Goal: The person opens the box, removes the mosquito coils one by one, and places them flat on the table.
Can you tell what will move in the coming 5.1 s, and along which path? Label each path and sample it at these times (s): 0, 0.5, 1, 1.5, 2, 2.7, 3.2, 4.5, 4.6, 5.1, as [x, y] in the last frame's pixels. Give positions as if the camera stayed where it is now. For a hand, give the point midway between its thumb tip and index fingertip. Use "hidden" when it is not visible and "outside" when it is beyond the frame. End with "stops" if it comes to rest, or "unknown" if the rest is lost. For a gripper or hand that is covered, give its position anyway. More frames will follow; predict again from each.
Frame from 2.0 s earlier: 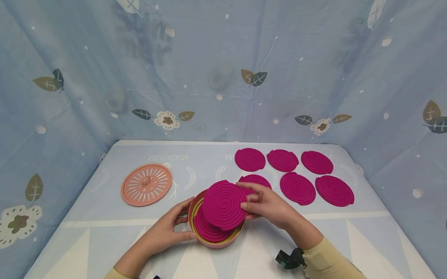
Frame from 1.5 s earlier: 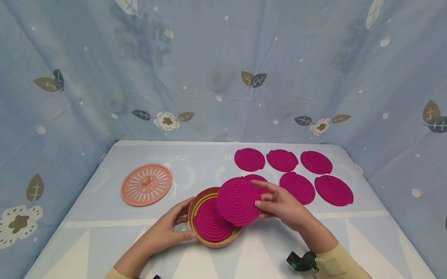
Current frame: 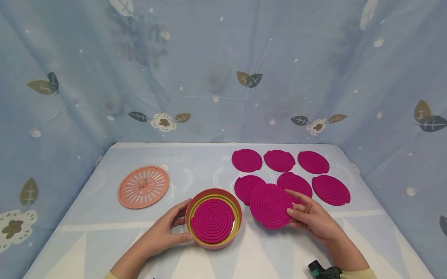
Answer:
magenta spiral mosquito coil: [272, 206] [268, 223] [267, 231] [265, 234] stops
right hand: [285, 202] [281, 213] [278, 221] [285, 221] [289, 222] [287, 220] [287, 217] [242, 193] [237, 193] [219, 197]

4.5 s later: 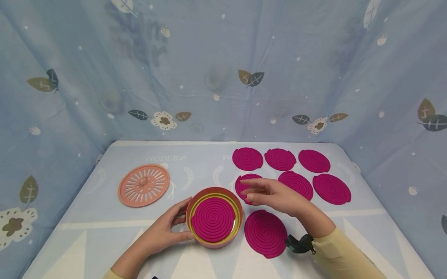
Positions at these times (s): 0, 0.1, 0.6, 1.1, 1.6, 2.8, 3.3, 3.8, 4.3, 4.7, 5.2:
right hand: [242, 192] [238, 192] [219, 196] [209, 200] [205, 201] [214, 194] [220, 194] [221, 202] [220, 207] [221, 207] [224, 205]

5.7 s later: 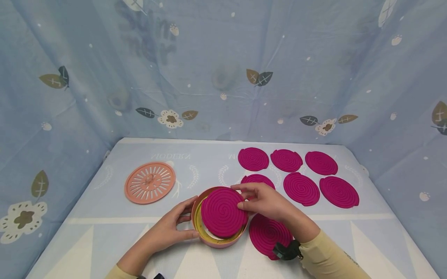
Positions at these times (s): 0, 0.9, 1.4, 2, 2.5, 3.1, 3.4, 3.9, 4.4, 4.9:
magenta spiral mosquito coil: [224, 212] [248, 204] [261, 203] [280, 205] [290, 207] [302, 209] [304, 212] [314, 219] [317, 226] [318, 229]
right hand: [232, 199] [260, 193] [274, 194] [295, 197] [305, 201] [317, 203] [319, 206] [327, 211] [330, 217] [332, 219]

